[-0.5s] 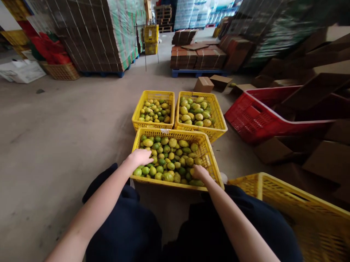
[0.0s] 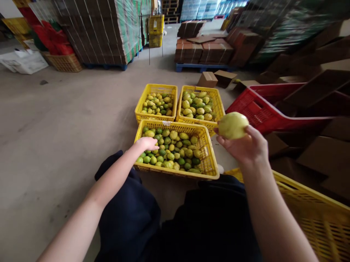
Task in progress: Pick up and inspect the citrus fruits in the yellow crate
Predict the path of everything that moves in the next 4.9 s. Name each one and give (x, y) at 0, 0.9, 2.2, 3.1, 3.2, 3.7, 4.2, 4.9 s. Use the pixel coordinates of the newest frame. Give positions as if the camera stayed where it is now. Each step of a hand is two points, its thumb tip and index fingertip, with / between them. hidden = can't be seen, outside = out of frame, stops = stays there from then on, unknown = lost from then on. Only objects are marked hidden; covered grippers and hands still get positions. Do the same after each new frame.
yellow lemon: (233, 126) (219, 152) (194, 152) (185, 155) (186, 156) (186, 155) (187, 155) (201, 130)
green and yellow lemon: (139, 160) (140, 163) (162, 133) (192, 135) (195, 138) (189, 145) (176, 146) (172, 132)
left hand: (159, 148)/(156, 144) (147, 156)/(145, 153) (160, 126)/(167, 136) (197, 137)/(192, 127) (202, 145)/(196, 130) (194, 157)/(191, 137) (186, 147)/(182, 140) (170, 121)/(177, 125)
right hand: (239, 124)/(229, 116) (221, 146)/(213, 143) (190, 143)/(190, 143) (182, 146)/(181, 144) (182, 146)/(180, 142) (188, 144)/(186, 144) (185, 142)/(187, 142) (206, 118)/(199, 120)

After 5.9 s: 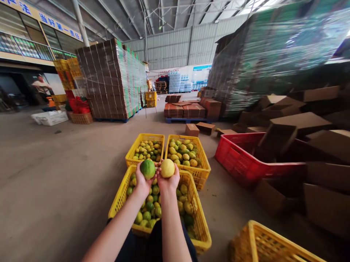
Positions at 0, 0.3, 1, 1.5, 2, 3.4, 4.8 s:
yellow lemon: (167, 168) (167, 168) (159, 167) (150, 165) (160, 158) (158, 170) (155, 170)
green and yellow lemon: (148, 169) (148, 166) (144, 164) (134, 164) (146, 156) (140, 163) (138, 165)
left hand: (144, 162)/(152, 161) (143, 160)/(151, 159) (140, 158)/(147, 157) (129, 159)/(136, 157) (141, 149)/(147, 150) (135, 155)/(139, 156) (134, 158)/(139, 157)
right hand: (174, 163)/(165, 160) (173, 162)/(167, 160) (165, 161)/(159, 160) (155, 159)/(149, 158) (166, 149)/(161, 151) (162, 162)/(161, 164) (159, 162)/(155, 161)

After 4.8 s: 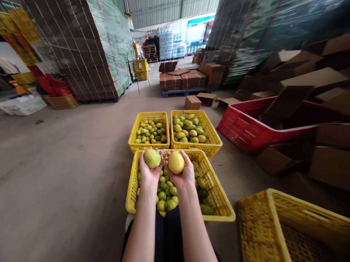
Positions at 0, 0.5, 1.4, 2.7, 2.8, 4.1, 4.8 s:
green and yellow lemon: (152, 158) (153, 160) (154, 161) (153, 167) (153, 167) (151, 160) (153, 158)
left hand: (146, 150)/(151, 148) (147, 155)/(152, 153) (148, 155)/(154, 153) (147, 152)/(154, 157) (148, 152)/(154, 157) (143, 153)/(150, 151) (147, 151)/(150, 147)

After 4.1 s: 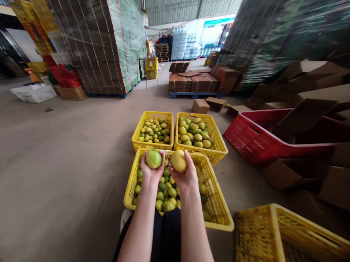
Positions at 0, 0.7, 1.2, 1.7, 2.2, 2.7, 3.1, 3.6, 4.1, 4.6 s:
green and yellow lemon: (154, 159) (156, 157) (156, 157) (159, 158) (156, 157) (161, 157) (158, 158) (161, 156) (157, 157) (160, 156)
left hand: (147, 151)/(154, 150) (151, 150)/(154, 145) (150, 147)/(157, 146) (152, 149)/(159, 146) (149, 149)/(156, 145) (151, 148)/(157, 141) (151, 148)/(155, 146) (152, 150)/(156, 145) (151, 149)/(157, 148) (155, 153)/(159, 147)
right hand: (183, 151)/(177, 153) (187, 153)/(182, 153) (187, 152)/(181, 153) (187, 150)/(182, 152) (188, 154)/(182, 153) (190, 152)/(184, 152) (187, 151)/(185, 152) (186, 152)/(185, 152) (185, 151)/(182, 153) (188, 153)/(184, 152)

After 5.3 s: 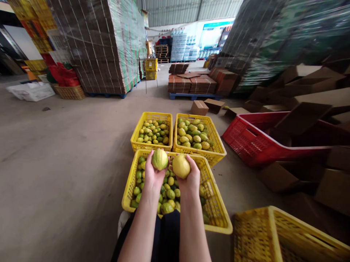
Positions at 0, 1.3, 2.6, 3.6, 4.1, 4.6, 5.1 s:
yellow lemon: (181, 166) (183, 172) (180, 174) (177, 169) stops
green and yellow lemon: (160, 159) (156, 166) (157, 169) (159, 165) stops
left hand: (154, 150)/(160, 149) (150, 156)/(152, 154) (151, 163)/(153, 161) (152, 158)/(154, 158) stops
right hand: (186, 155)/(182, 155) (188, 162)/(184, 156) (185, 166)/(180, 162) stops

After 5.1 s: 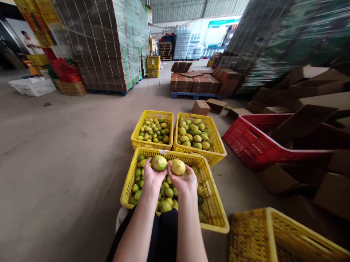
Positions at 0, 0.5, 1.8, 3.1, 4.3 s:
yellow lemon: (178, 167) (178, 167) (184, 172) (181, 163) (184, 164)
green and yellow lemon: (159, 163) (159, 163) (155, 170) (158, 162) (163, 160)
left hand: (153, 157)/(156, 156) (153, 157)/(156, 156) (153, 158)/(153, 157) (153, 154)/(156, 149) (158, 151)/(168, 152)
right hand: (183, 164)/(181, 162) (183, 164)/(180, 161) (191, 160)/(180, 159) (183, 160)/(179, 154) (189, 162)/(183, 156)

